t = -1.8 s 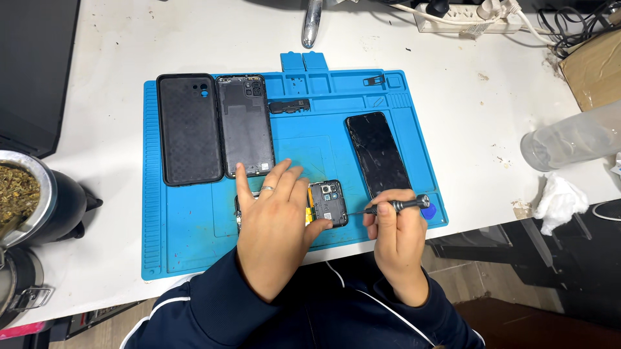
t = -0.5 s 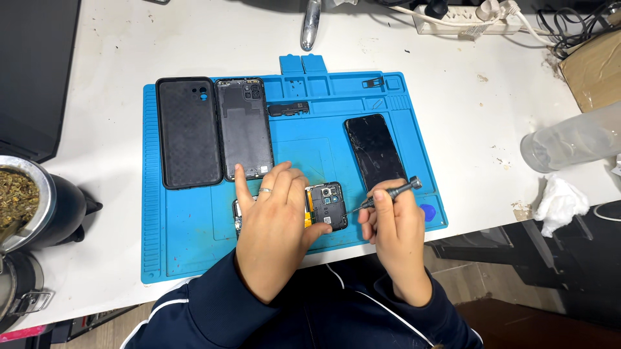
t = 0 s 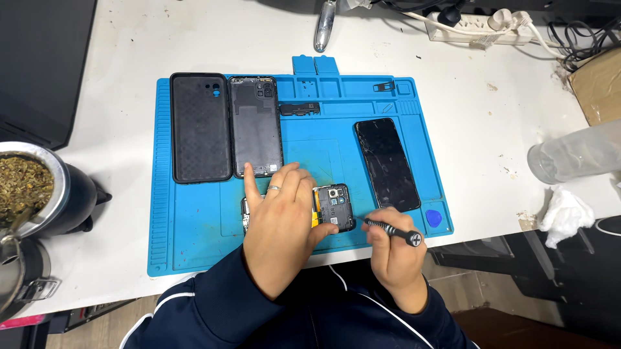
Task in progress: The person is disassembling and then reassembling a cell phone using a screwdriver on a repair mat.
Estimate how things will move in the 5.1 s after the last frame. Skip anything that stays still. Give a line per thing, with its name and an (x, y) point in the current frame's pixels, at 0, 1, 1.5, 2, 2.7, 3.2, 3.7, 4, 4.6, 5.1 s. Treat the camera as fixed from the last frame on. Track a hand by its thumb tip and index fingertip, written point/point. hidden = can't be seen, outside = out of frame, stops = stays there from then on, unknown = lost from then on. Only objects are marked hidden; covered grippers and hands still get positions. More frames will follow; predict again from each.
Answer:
gray metal precision screwdriver: (391, 230) (390, 222) (383, 257) (422, 256) (430, 253) (431, 250) (405, 220) (407, 219) (418, 232) (411, 228)
left hand: (336, 234)/(312, 188) (336, 232)/(313, 188) (335, 231)/(312, 189) (339, 208)/(343, 210) (337, 166)/(336, 166) (302, 75)/(303, 90) (325, 239)/(329, 178) (325, 233)/(337, 174) (327, 224)/(328, 218) (326, 225)/(328, 220)
right hand: (380, 226)/(373, 215) (372, 218)/(368, 216) (366, 250)/(366, 235) (415, 251)/(408, 238) (427, 250)/(416, 237) (428, 248)/(415, 235) (392, 217)/(387, 204) (395, 215)/(390, 202) (405, 227)/(401, 214) (398, 224)/(394, 212)

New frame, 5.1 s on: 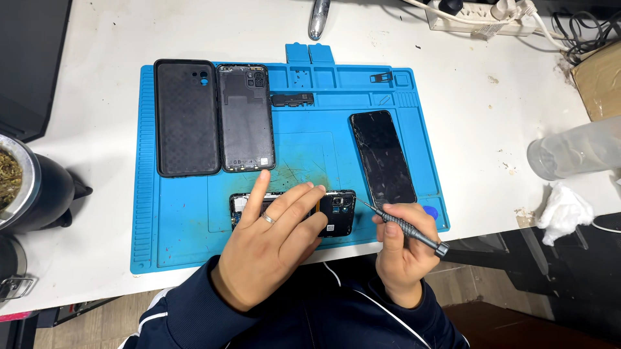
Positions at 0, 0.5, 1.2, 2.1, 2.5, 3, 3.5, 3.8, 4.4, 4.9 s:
gray metal precision screwdriver: (407, 228) (400, 181) (407, 170) (415, 181) (416, 180) (378, 172) (380, 174) (383, 173) (385, 174) (425, 178)
left hand: (319, 224)/(320, 220) (316, 233)/(317, 212) (322, 244)/(328, 195) (329, 191)/(336, 188) (329, 192)/(335, 190) (331, 192)/(333, 185) (332, 192)/(334, 187) (333, 191)/(333, 188) (336, 187)/(337, 186) (341, 179)/(344, 177)
right hand: (393, 224)/(390, 211) (391, 178)/(376, 180) (397, 168)/(385, 168) (400, 175)/(392, 176) (402, 175)/(392, 176) (369, 171)/(362, 174) (370, 171)/(359, 175) (369, 171)/(362, 178) (373, 170)/(364, 177) (420, 170)/(405, 170)

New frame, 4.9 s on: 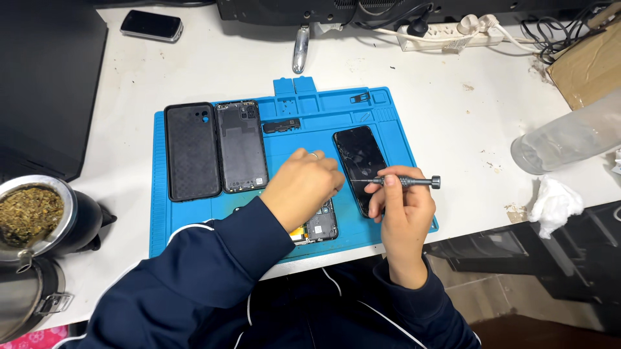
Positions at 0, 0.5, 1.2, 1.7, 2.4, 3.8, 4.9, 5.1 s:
gray metal precision screwdriver: (398, 181) (406, 184) (379, 186) (347, 168) (343, 165) (358, 155) (381, 160) (380, 160)
left hand: (330, 191)/(332, 190) (291, 97)/(287, 103) (310, 200)/(304, 179) (308, 242)/(305, 201) (309, 240)/(307, 204) (316, 196)/(316, 196) (283, 88)/(282, 95) (280, 88)/(281, 95)
right hand: (391, 175)/(380, 176) (399, 177)/(386, 179) (365, 184)/(360, 179) (338, 169)/(329, 179) (331, 166)/(329, 179) (354, 151)/(341, 163) (378, 160)/(359, 164) (378, 158)/(358, 164)

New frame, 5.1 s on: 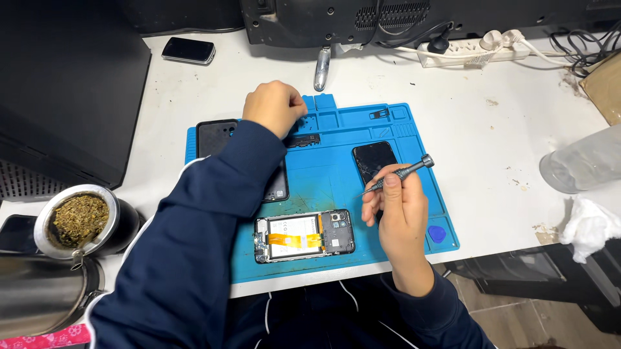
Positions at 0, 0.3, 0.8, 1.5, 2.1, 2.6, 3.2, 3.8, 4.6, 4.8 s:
gray metal precision screwdriver: (397, 176) (376, 176) (355, 175) (343, 176) (330, 172) (327, 169) (331, 175) (333, 173) (429, 211) (425, 208)
left hand: (301, 105)/(302, 112) (310, 189)/(308, 185) (322, 254)/(313, 215) (325, 261)/(312, 213) (325, 262)/(311, 212) (324, 260)/(312, 213) (327, 261)/(312, 214) (325, 260)/(312, 214) (314, 205)/(312, 223) (311, 174)/(307, 184)
right hand: (395, 174)/(375, 179) (368, 175)/(358, 179) (348, 176)/(340, 181) (333, 180)/(331, 190) (323, 176)/(330, 191) (322, 170)/(333, 188) (321, 182)/(340, 197) (327, 175)/(335, 193) (429, 212)/(408, 207) (426, 210)/(402, 205)

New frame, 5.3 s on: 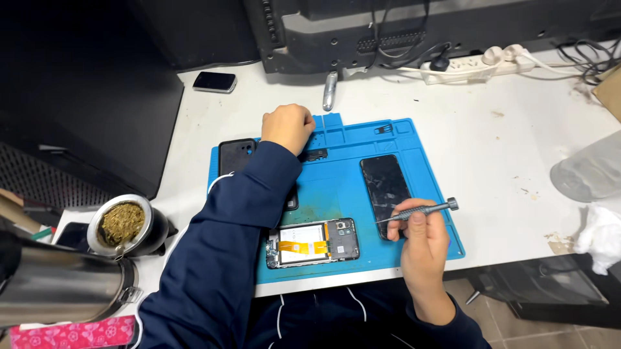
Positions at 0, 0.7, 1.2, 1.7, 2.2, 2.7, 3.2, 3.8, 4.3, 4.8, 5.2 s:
gray metal precision screwdriver: (419, 212) (416, 211) (410, 212) (404, 216) (405, 216) (405, 217) (396, 219) (395, 221) (385, 228) (382, 232) (386, 242)
left hand: (299, 126)/(306, 134) (300, 124)/(306, 133) (305, 268)/(301, 228) (299, 265)/(290, 217) (298, 260)/(292, 233) (298, 262)/(292, 234) (297, 263)/(292, 236) (296, 266)/(290, 234) (297, 266)/(289, 226) stops
right hand: (418, 211)/(399, 210) (415, 211)/(398, 209) (403, 209)/(391, 209) (397, 211)/(388, 211) (398, 212)/(391, 211) (396, 213)/(387, 213) (385, 216)/(376, 217) (384, 217)/(376, 220) (374, 224)/(369, 232) (367, 231)/(384, 251) (368, 240)/(375, 263)

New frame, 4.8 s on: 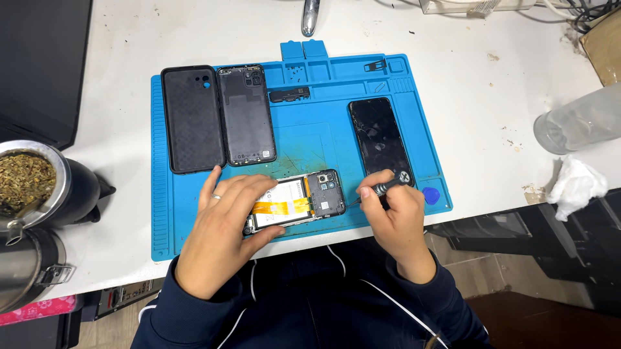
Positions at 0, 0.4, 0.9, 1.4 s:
gray metal precision screwdriver: (382, 189) (384, 199) (388, 190) (401, 190)
right hand: (366, 188)/(381, 210) (366, 198)/(369, 221) (376, 186)/(367, 196) (389, 185)/(379, 191)

